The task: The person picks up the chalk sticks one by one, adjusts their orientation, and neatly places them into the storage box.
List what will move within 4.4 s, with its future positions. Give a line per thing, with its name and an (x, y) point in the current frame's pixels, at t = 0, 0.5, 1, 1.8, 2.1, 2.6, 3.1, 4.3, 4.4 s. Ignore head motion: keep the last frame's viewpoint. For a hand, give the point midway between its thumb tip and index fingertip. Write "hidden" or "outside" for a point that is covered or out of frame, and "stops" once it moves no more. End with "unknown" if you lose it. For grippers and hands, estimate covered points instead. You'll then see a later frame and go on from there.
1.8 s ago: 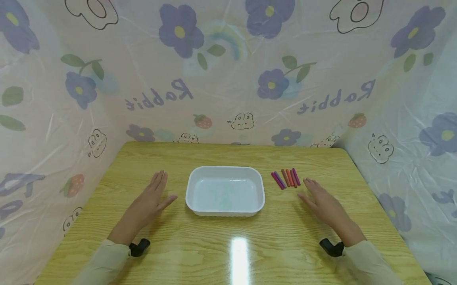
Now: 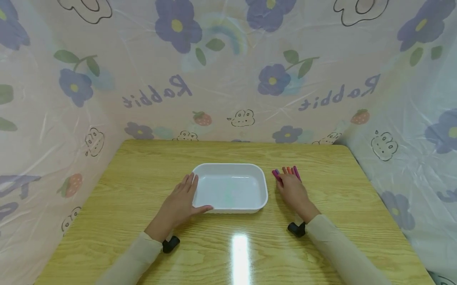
purple chalk stick: (278, 173) (278, 173) (279, 174) (278, 172) (278, 173) (277, 175) (279, 173) (270, 170) (269, 170)
right hand: (281, 180) (282, 177) (282, 175) (280, 175) (279, 175) (280, 176) (282, 172) (272, 168) (270, 168)

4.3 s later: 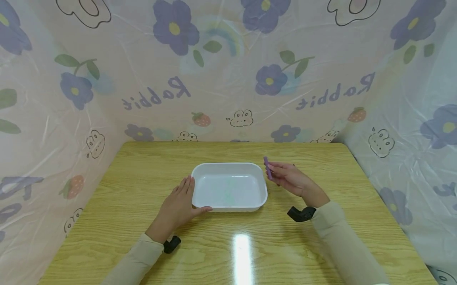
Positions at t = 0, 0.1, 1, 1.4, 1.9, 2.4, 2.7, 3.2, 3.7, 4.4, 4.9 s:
purple chalk stick: (268, 168) (266, 168) (247, 173) (240, 177) (235, 180) (233, 184) (230, 185) (226, 185) (225, 187) (224, 187) (211, 190)
right hand: (270, 166) (268, 166) (249, 171) (241, 176) (235, 179) (233, 184) (230, 184) (227, 184) stops

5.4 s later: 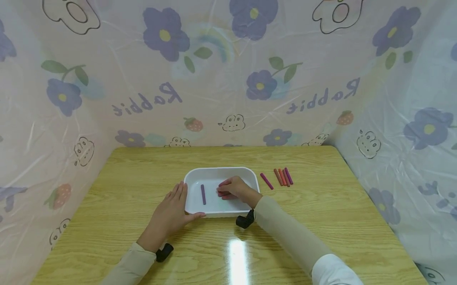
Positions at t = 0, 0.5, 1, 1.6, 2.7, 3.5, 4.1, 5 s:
right hand: (219, 190) (218, 187) (214, 186) (222, 176) (292, 161) (294, 173) (291, 175) (290, 173)

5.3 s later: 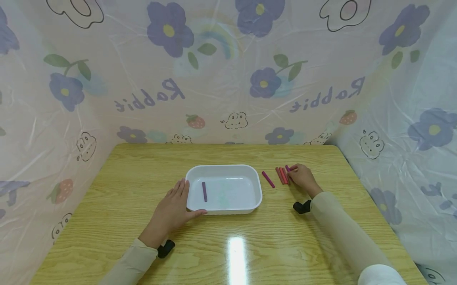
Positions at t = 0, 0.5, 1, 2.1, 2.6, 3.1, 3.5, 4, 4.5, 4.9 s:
magenta chalk stick: (289, 172) (291, 172) (295, 169) (286, 160) (275, 161) (262, 166) (255, 169) (247, 174) (239, 176) (233, 178)
right hand: (292, 172) (294, 172) (298, 168) (288, 159) (278, 161) (264, 166) (257, 169) (249, 173) (241, 176) (235, 177)

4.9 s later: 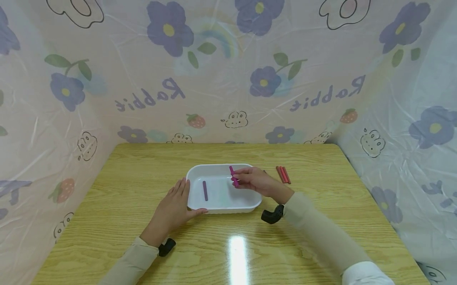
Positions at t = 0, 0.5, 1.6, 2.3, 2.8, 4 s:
magenta chalk stick: (233, 177) (228, 180) (217, 186) (215, 187) (215, 189) (210, 190)
right hand: (236, 176) (229, 180) (217, 186) stops

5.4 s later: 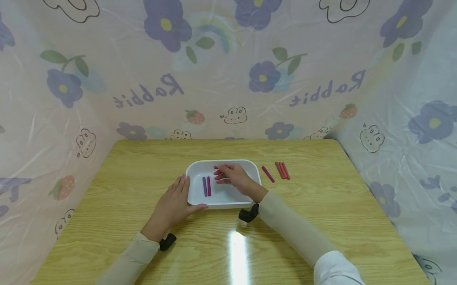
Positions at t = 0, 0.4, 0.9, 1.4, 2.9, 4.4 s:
magenta chalk stick: (268, 174) (267, 173) (266, 171) (266, 171) (268, 169) (256, 161)
right hand: (217, 168) (248, 151) (268, 167) (268, 176) (269, 169) (257, 157)

